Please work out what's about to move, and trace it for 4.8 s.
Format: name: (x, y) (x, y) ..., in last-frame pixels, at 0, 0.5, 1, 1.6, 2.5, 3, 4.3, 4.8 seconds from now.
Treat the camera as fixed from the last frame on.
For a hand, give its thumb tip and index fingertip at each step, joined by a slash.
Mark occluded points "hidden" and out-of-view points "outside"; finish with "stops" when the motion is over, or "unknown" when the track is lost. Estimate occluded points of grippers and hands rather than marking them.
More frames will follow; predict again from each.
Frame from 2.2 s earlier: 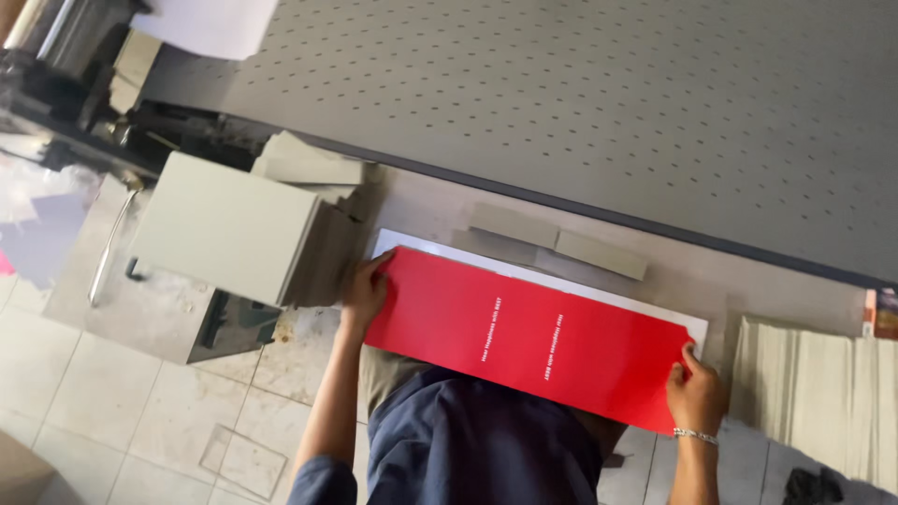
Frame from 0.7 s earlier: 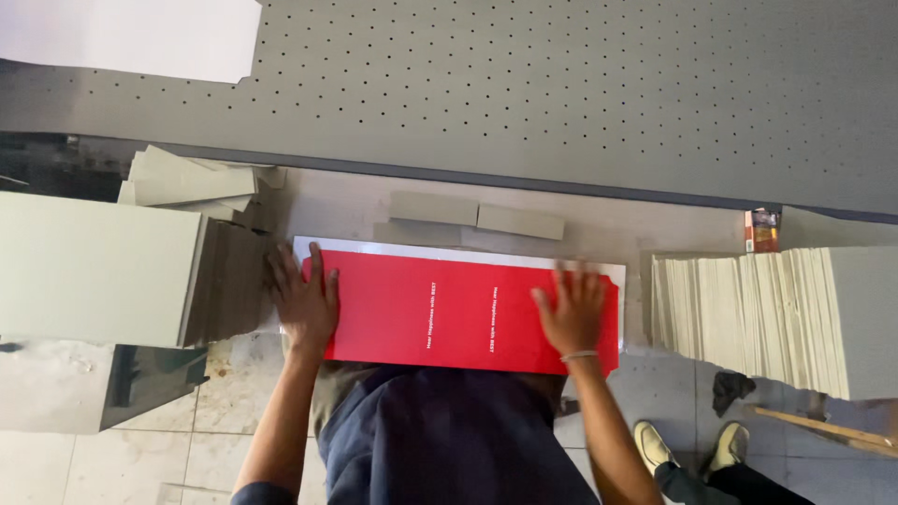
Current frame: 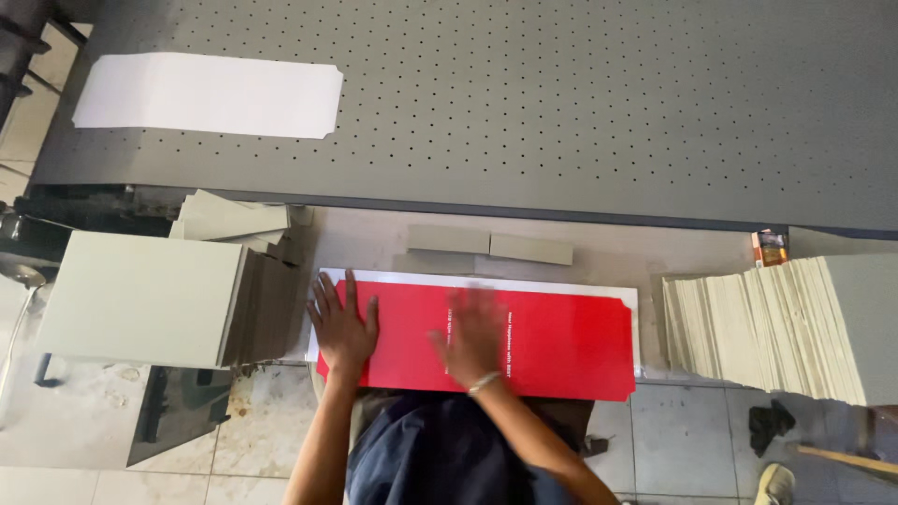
red printed cover sheet with white back: (474, 341) (475, 352) (475, 365) (488, 340) (487, 101) (787, 178) stops
large grey cardboard panel: (867, 325) (867, 325) (867, 325) (867, 325) (867, 325) (867, 325) (885, 340) (572, 356)
left hand: (377, 299)/(350, 273) (380, 299)/(354, 271) (457, 383)/(478, 375) (316, 318)/(319, 309) (349, 121)/(290, 81) (415, 171)/(387, 142) (406, 345)/(390, 317) (415, 354)/(403, 324)
right hand: (433, 333)/(452, 291) (596, 322)/(628, 295) (499, 381)/(476, 362) (647, 331)/(646, 318) (588, 148)/(620, 117) (571, 197)/(604, 167) outside (594, 391)/(554, 377)

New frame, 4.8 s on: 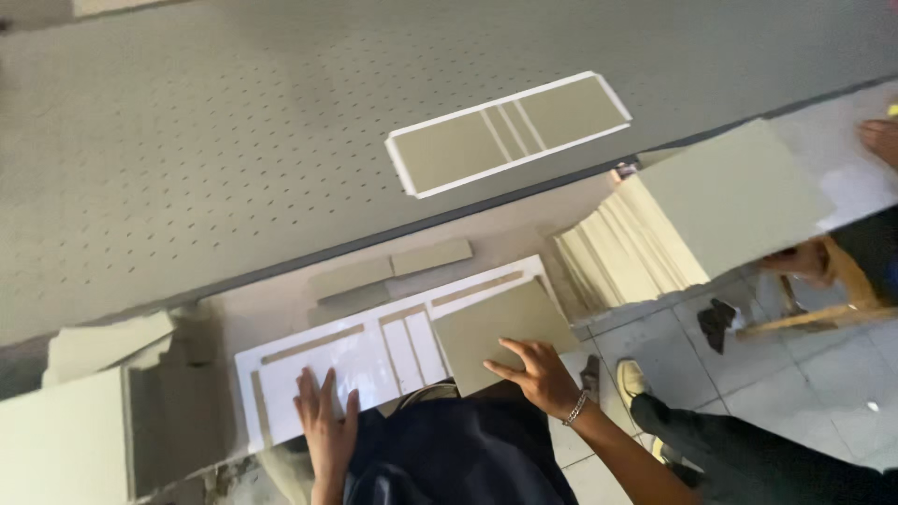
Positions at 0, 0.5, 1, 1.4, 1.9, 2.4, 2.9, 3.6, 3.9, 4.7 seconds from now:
large grey cardboard panel: (502, 337) (495, 336) (494, 331) (493, 333) (494, 329) (498, 317) (502, 315) (487, 328) (487, 330) (479, 330)
large grey cardboard panel: (63, 442) (63, 442) (63, 442) (63, 442) (63, 442) (45, 454) (238, 393) (318, 396) (316, 391) (311, 388)
left hand: (355, 396)/(331, 372) (351, 394)/(328, 372) (350, 393)/(327, 371) (350, 393)/(327, 372) (319, 407)/(303, 381) outside/(52, 481) (253, 459)/(275, 428) (348, 437)/(358, 413) (347, 431)/(358, 407) (339, 291)/(341, 270)
right hand: (526, 360)/(485, 363) (504, 366)/(476, 365) (505, 353)/(474, 358) (505, 359)/(475, 362) (511, 370)/(476, 360) (503, 372)/(487, 350) (505, 368)/(494, 349) (490, 381)/(479, 363) (488, 381)/(479, 363) (438, 274)/(426, 251)

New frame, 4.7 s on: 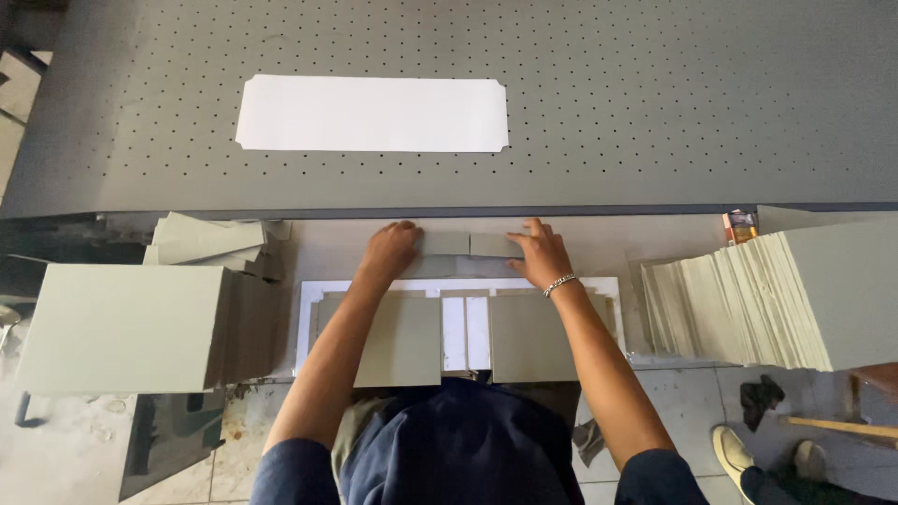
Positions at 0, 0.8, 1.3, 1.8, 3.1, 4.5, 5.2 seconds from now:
red printed cover sheet with white back: (372, 114) (372, 114) (372, 114) (372, 114) (372, 114) (372, 114) (652, 148)
narrow grey cardboard strip: (438, 243) (440, 234) (449, 313) (451, 323) (453, 335) stops
narrow grey cardboard strip: (498, 245) (505, 248) (494, 307) (499, 291) (478, 336) stops
left hand: (411, 252)/(418, 233) (420, 262)/(416, 231) (452, 347)/(452, 320) (458, 354)/(455, 326) (461, 346)/(453, 321) (452, 349)/(448, 297) (448, 348)/(439, 295)
right hand: (513, 265)/(507, 239) (519, 270)/(522, 242) (499, 331)/(508, 304) (499, 312)/(511, 292) (480, 336)/(482, 305) (598, 166)/(622, 125) (545, 180)/(589, 140)

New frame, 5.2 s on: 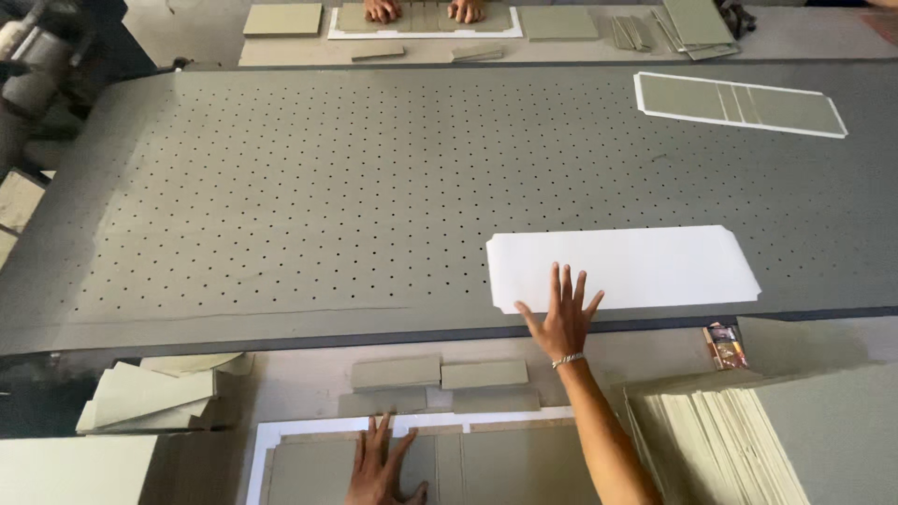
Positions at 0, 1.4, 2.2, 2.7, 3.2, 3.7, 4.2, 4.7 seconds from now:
red printed cover sheet with white back: (622, 268) (514, 459) outside outside (459, 503) outside outside outside
left hand: (423, 489)/(412, 428) (418, 379)/(435, 379) outside/(152, 460) outside/(253, 457) (248, 491)/(259, 450) (267, 482)/(272, 450) (272, 489)/(280, 448) (269, 486)/(284, 440)
right hand: (516, 304)/(556, 266) (546, 417)/(566, 399) (572, 460)/(571, 435) (598, 461)/(599, 433) (596, 463)/(597, 433) (590, 457)/(587, 431) (598, 459)/(597, 435) (600, 459)/(600, 435)

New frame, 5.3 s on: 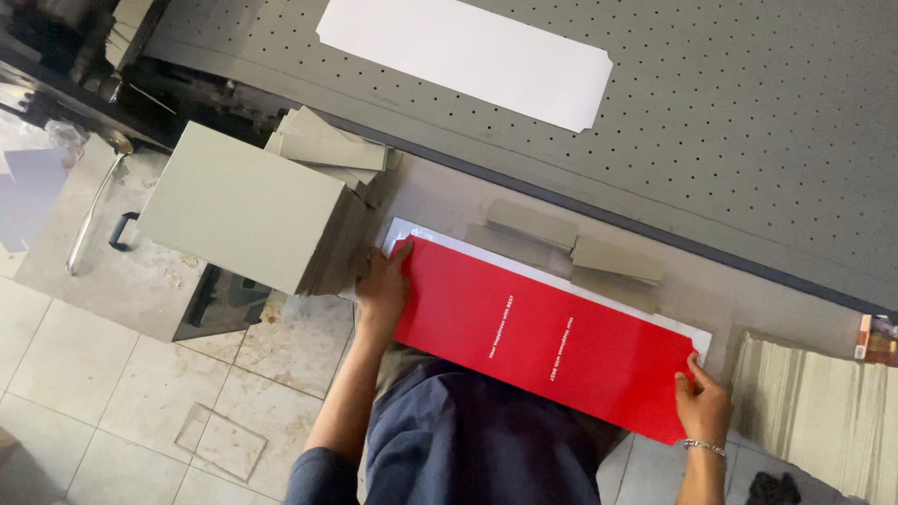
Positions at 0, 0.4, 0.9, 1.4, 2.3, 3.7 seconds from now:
red printed cover sheet with white back: (533, 337) (534, 336) (565, 326) (559, 330) (546, 337) (620, 211)
left hand: (394, 274)/(406, 244) (498, 285)/(492, 247) (462, 272)/(444, 229) (466, 270)/(446, 231) (454, 266)/(446, 234) (445, 133)/(429, 124)
right hand: (679, 374)/(688, 357) (681, 374)/(688, 357) (451, 314)/(469, 271) (533, 318)/(577, 291) (640, 341)/(683, 320) (770, 255)/(797, 249)

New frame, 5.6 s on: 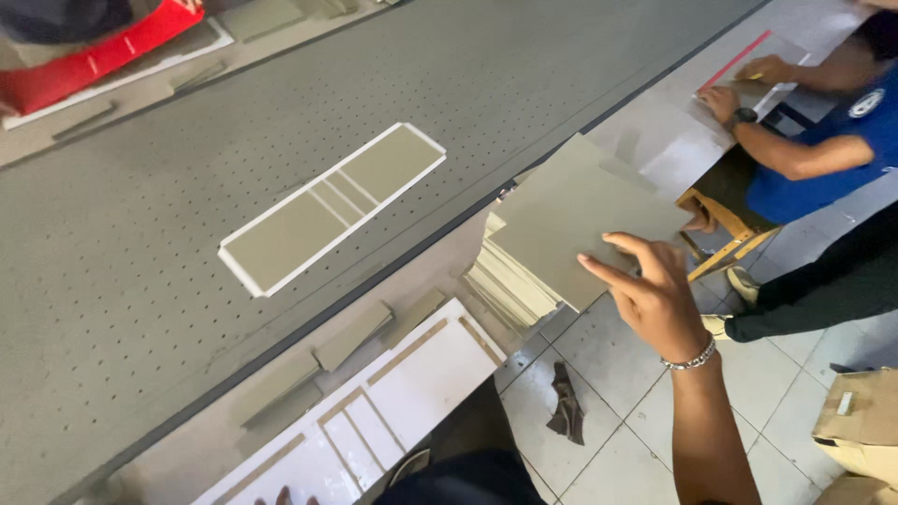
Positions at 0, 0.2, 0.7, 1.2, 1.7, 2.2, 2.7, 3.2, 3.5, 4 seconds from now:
large grey cardboard panel: (589, 224) (507, 303) (449, 382) (442, 380) (451, 372) (444, 363) (446, 377) stops
right hand: (615, 273)/(580, 265) (532, 344)/(500, 355) (443, 427)/(423, 432) (441, 423)/(416, 430) (455, 428)/(419, 427) (456, 424)/(424, 420) (449, 429)/(415, 430) (445, 432)/(411, 430) (412, 416)/(406, 402) (423, 324)/(411, 310)

